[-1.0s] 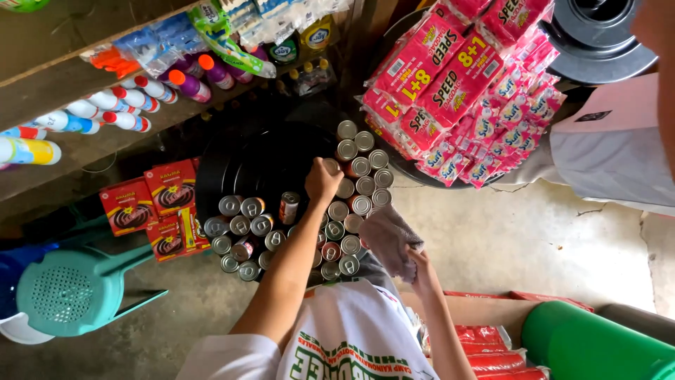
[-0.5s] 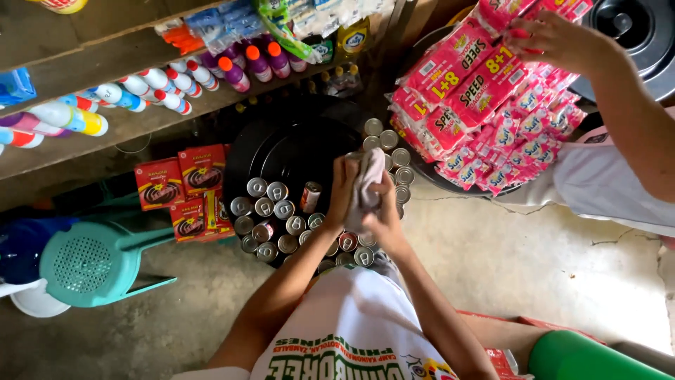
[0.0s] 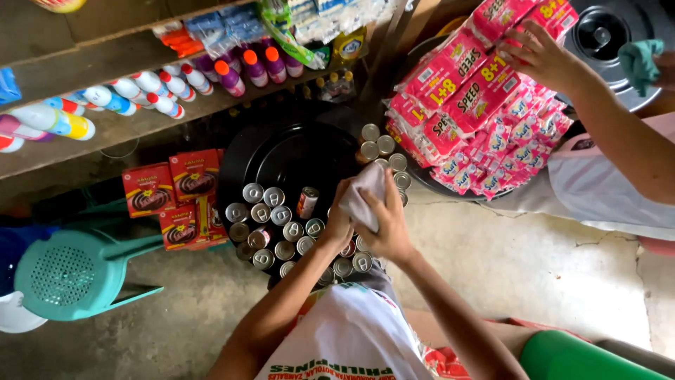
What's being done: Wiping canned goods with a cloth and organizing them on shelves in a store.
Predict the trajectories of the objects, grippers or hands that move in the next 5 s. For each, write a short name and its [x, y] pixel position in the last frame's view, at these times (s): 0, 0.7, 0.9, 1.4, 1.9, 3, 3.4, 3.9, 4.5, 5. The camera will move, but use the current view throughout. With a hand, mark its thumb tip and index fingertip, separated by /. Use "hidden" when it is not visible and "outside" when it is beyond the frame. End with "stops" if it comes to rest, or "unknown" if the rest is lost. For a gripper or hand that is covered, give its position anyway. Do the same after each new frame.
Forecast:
grey cloth: [364, 194] [346, 188] [367, 170] [369, 150] [373, 145] [408, 182] [407, 183] [399, 173] [390, 183] [391, 184]
can with red-orange label: [344, 169] [329, 174] [344, 172] [347, 155] hidden [385, 191] [378, 174] [376, 163] [372, 149] [372, 145]
left hand: [343, 186]/[366, 185] [328, 171]/[351, 165] [329, 155]/[347, 160] [335, 137]/[358, 133] [348, 125]/[371, 120] [390, 212]/[402, 178] [358, 163]/[381, 160] [359, 146]/[386, 153] [363, 139]/[369, 137] [359, 138]/[379, 137]
right hand: [357, 223]/[364, 188] [344, 212]/[354, 175] [360, 182]/[368, 143] [362, 161]/[368, 138] [371, 158]/[386, 128] [407, 199]/[410, 179] [400, 195]/[406, 178] [395, 180]/[400, 162] [383, 193]/[390, 181] [384, 200]/[394, 179]

